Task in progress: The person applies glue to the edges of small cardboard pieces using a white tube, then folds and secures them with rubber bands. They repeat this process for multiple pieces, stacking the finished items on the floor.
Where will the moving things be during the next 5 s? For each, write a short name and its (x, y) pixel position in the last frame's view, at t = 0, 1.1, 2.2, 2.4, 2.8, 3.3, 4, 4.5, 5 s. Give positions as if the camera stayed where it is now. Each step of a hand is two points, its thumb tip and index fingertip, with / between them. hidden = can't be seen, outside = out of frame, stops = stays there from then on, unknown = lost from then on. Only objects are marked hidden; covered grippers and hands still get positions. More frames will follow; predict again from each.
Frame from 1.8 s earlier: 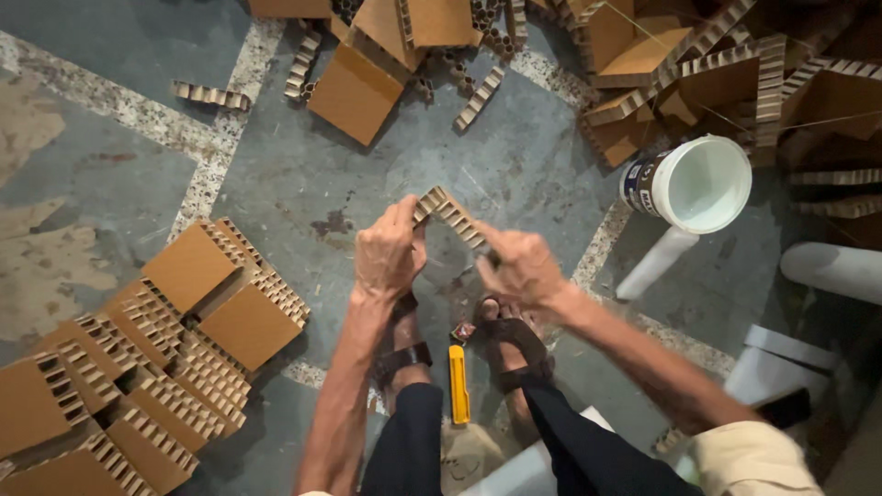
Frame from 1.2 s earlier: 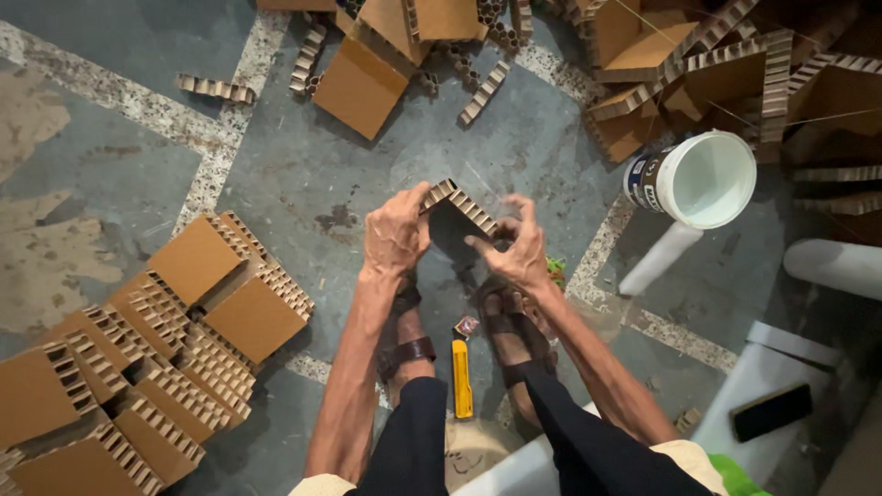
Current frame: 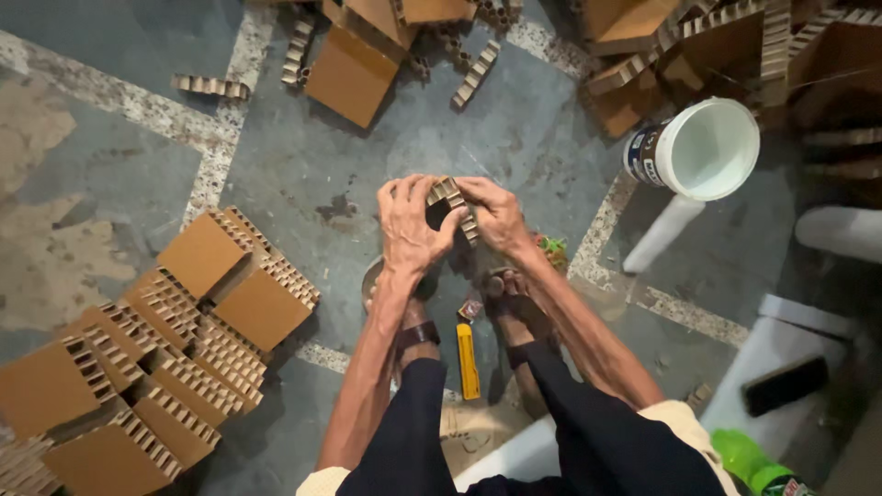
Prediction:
folded honeycomb cardboard piece: (448, 203) (446, 206) (435, 205) (435, 205) (435, 205) (439, 206) (459, 223) (499, 228) hidden
folded honeycomb cardboard piece: (360, 58) (360, 58) (360, 58) (360, 58) (360, 58) (360, 58) (360, 58) (360, 58) (361, 95)
red rubber band: hidden hidden (490, 244) (475, 256) (447, 254) (446, 254) (464, 248) (504, 225) hidden
left hand: (459, 210)/(434, 179) (458, 216)/(438, 184) (446, 256)/(444, 237) (481, 264)/(474, 250) (397, 255)/(412, 228) (391, 232)/(407, 192) (447, 242)/(432, 224) (394, 136)/(324, 88) (369, 133)/(353, 100)
right hand: (480, 204)/(455, 180) (530, 239)/(538, 231) (501, 247)/(505, 232) (487, 263)/(488, 244) (514, 266)/(494, 258) (466, 251)/(454, 175) (472, 234)/(478, 232) (522, 221)/(525, 200) (547, 154)/(546, 115)

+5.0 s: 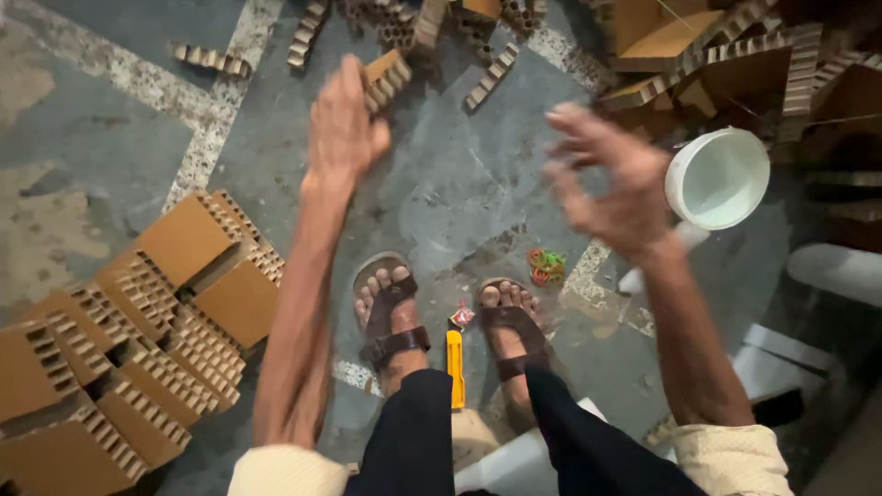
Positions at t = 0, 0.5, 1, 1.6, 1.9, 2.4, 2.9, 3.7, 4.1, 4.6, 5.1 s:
folded honeycomb cardboard piece: (378, 83) (448, 217) (451, 211) (458, 218) (455, 217) (452, 213) (450, 206) (443, 214) (465, 224) (465, 224) hidden
thin rubber band: hidden hidden hidden hidden hidden (534, 240) (472, 234) (444, 259) (472, 256) (466, 251) hidden
left hand: (376, 117)/(361, 80) (423, 226)/(429, 200) (463, 218)/(451, 191) (466, 219)/(452, 194) (465, 220)/(450, 193) (462, 220)/(449, 192) (456, 231)/(440, 193) (387, 236)/(415, 189) (455, 244)/(437, 219) (451, 242)/(441, 223) (467, 291)/(464, 257)
right hand: (562, 158)/(566, 119) (469, 246)/(475, 227) (469, 236)/(466, 195) (539, 241)/(545, 234) (537, 253)/(545, 246) (535, 240)/(541, 235) (482, 235)/(481, 232) (480, 258)/(468, 188) (475, 248)/(483, 221) (480, 248)/(487, 229) outside

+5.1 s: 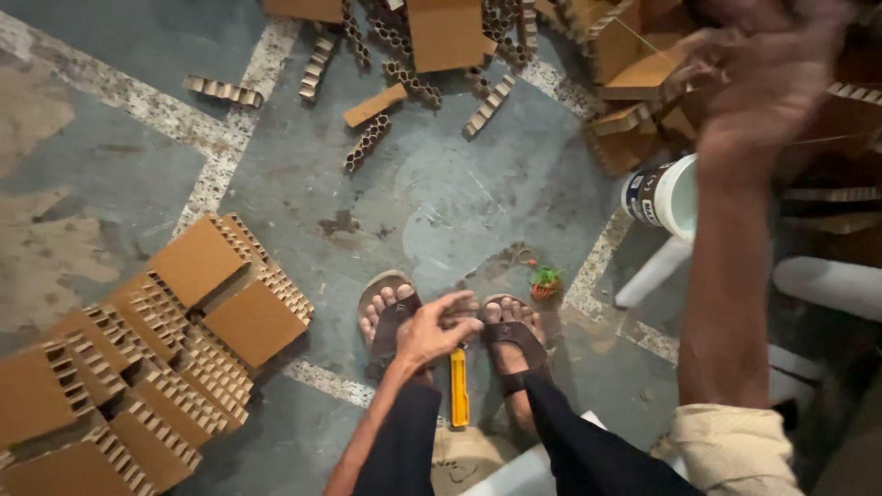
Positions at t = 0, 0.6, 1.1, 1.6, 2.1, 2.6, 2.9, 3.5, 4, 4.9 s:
folded honeycomb cardboard piece: (445, 30) (408, 18) (404, 24) (423, 203) (457, 251) (458, 255) (455, 255) (455, 258) (455, 258) (448, 255)
yellow rubber band: hidden hidden hidden hidden hidden hidden hidden (526, 268) (488, 279) (451, 300)
left hand: (473, 324)/(469, 291) (477, 319)/(472, 293) (478, 317)/(474, 294) (429, 264)/(419, 231) (431, 274)/(435, 257) (429, 272)/(431, 249) (451, 265)/(438, 238) (470, 270)/(438, 233) (465, 271)/(432, 227) (400, 281)/(423, 232)
right hand: (694, 57)/(676, 44) (435, 62)/(461, 46) (420, 74)/(454, 55) (462, 273)/(456, 244) (493, 257)/(482, 241) (466, 282)/(474, 243) (465, 281)/(474, 239) (528, 267)/(536, 261) (499, 280)/(501, 275) (486, 295)/(471, 232)

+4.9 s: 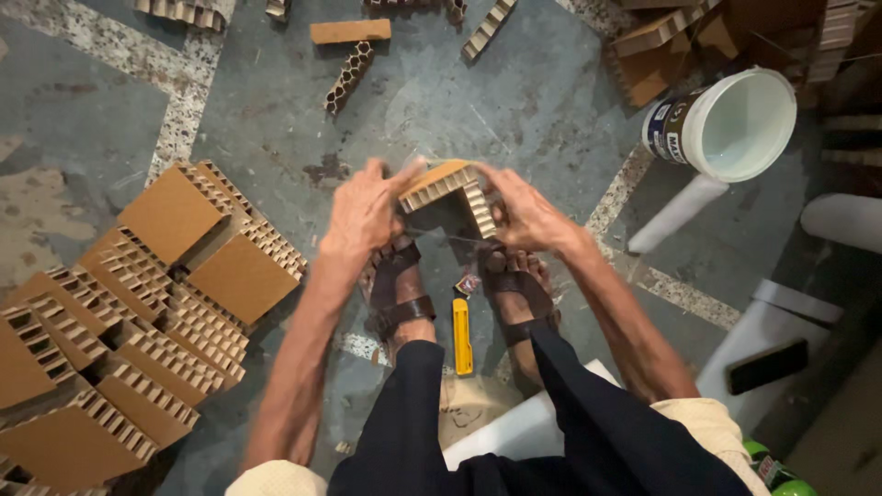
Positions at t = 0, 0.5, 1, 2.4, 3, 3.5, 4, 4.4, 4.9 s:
folded honeycomb cardboard piece: (449, 189) (468, 186) (451, 183) hidden hidden hidden hidden hidden hidden
folded honeycomb cardboard piece: hidden hidden hidden outside (430, 134) (458, 161) (454, 169) stops
yellow rubber band: (452, 238) (462, 218) (460, 203) hidden hidden hidden hidden hidden hidden
green rubber band: hidden hidden hidden hidden hidden hidden hidden (550, 213) (531, 211)
left hand: (396, 217)/(421, 162) (460, 218)/(425, 178) (442, 210)/(411, 171) outside (365, 157)/(364, 135) (443, 172)/(433, 152) (467, 179)/(435, 151) (467, 181)/(436, 151) (467, 179)/(427, 137)
right hand: (490, 232)/(475, 162) (480, 203)/(486, 195) (479, 213)/(483, 191) (489, 257)/(482, 246) (484, 164)/(488, 112) (469, 198)/(483, 164) (556, 194)/(560, 189) (548, 221)/(554, 215) (541, 222)/(542, 218)

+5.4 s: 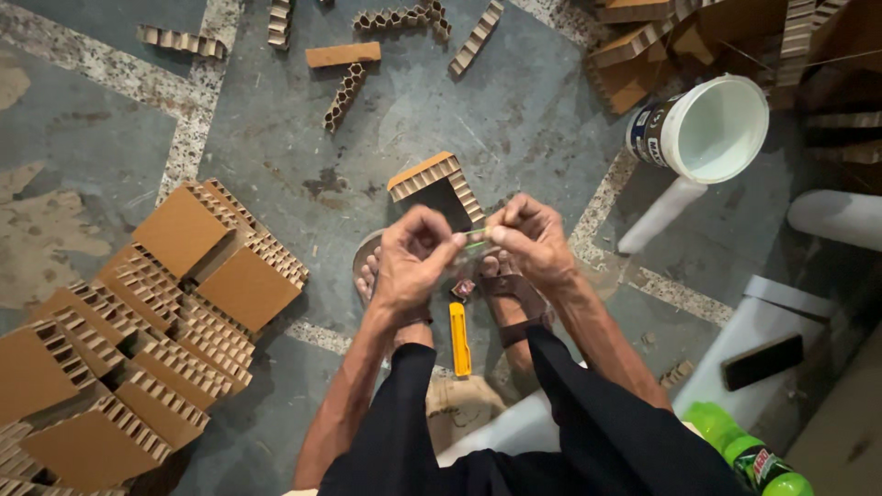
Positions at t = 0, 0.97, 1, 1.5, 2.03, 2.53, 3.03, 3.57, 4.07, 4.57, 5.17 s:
folded honeycomb cardboard piece: (438, 180) (459, 192) (459, 194) (462, 199) hidden hidden hidden hidden hidden hidden hidden
notched honeycomb cardboard piece: (212, 262) (212, 262) (212, 262) (212, 262) (212, 262) (223, 243) (252, 228) (422, 210) (402, 194) (431, 188) (460, 228)
white foam glue stick: (661, 216) (661, 216) (661, 216) (661, 216) (661, 216) (661, 216) (671, 212) (822, 177) (839, 104) (617, 200) (558, 202)
green rubber band: (475, 240) (464, 219) (463, 222) (465, 219) hidden hidden hidden hidden hidden hidden hidden
left hand: (466, 244)/(459, 237) (454, 226)/(424, 174) (454, 222)/(427, 175) (444, 214)/(433, 192) (255, 259)/(184, 257) (271, 255)/(197, 262) (319, 264)/(197, 245) (392, 247)/(390, 199) (344, 216)/(348, 201) (405, 232)/(403, 205) (429, 274)/(431, 252)
right hand: (496, 236)/(499, 232) (472, 208)/(478, 192) (471, 208)/(478, 194) (469, 209)/(478, 199) (749, 100)/(719, 76) (510, 222)/(505, 210) (685, 216)/(635, 203) (783, 170)/(798, 167) (850, 114)/outside (587, 215)/(598, 187) (499, 188)/(509, 168)

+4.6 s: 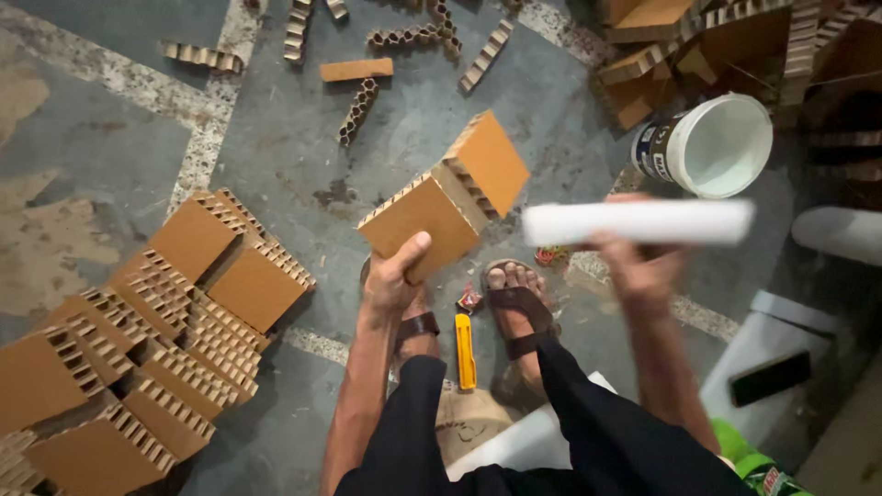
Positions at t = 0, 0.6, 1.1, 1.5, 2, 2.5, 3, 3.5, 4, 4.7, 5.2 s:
notched honeycomb cardboard piece: (449, 197) (474, 237) (468, 208) (465, 203) (463, 205) (448, 206) (451, 198) (474, 39) stops
notched honeycomb cardboard piece: (223, 266) (223, 266) (223, 266) (223, 266) (223, 266) (223, 266) (223, 266) (223, 266) (236, 242) (428, 191) (461, 215)
white foam glue stick: (638, 223) (603, 219) (589, 273) (564, 274) (534, 253) (527, 232) (549, 244) (810, 209) (824, 178) (691, 233) (557, 208)
left hand: (421, 239)/(419, 212) (439, 282)/(442, 259) (423, 264)/(428, 237) (453, 250)/(457, 229) (458, 256)/(418, 244) (450, 253)/(415, 236) (451, 238)/(444, 221) (278, 202)/(215, 153) (244, 226)/(180, 184) (378, 196)/(370, 176) (454, 262)/(449, 241)
right hand: (604, 235)/(617, 208) (521, 203)/(533, 184) (537, 266)/(540, 251) (514, 256)/(523, 235) (506, 238)/(503, 220) (496, 222)/(498, 206) (515, 239)/(523, 233) (759, 209)/(793, 199) (789, 177)/(818, 174) (637, 242)/(642, 231) (505, 199)/(516, 193)

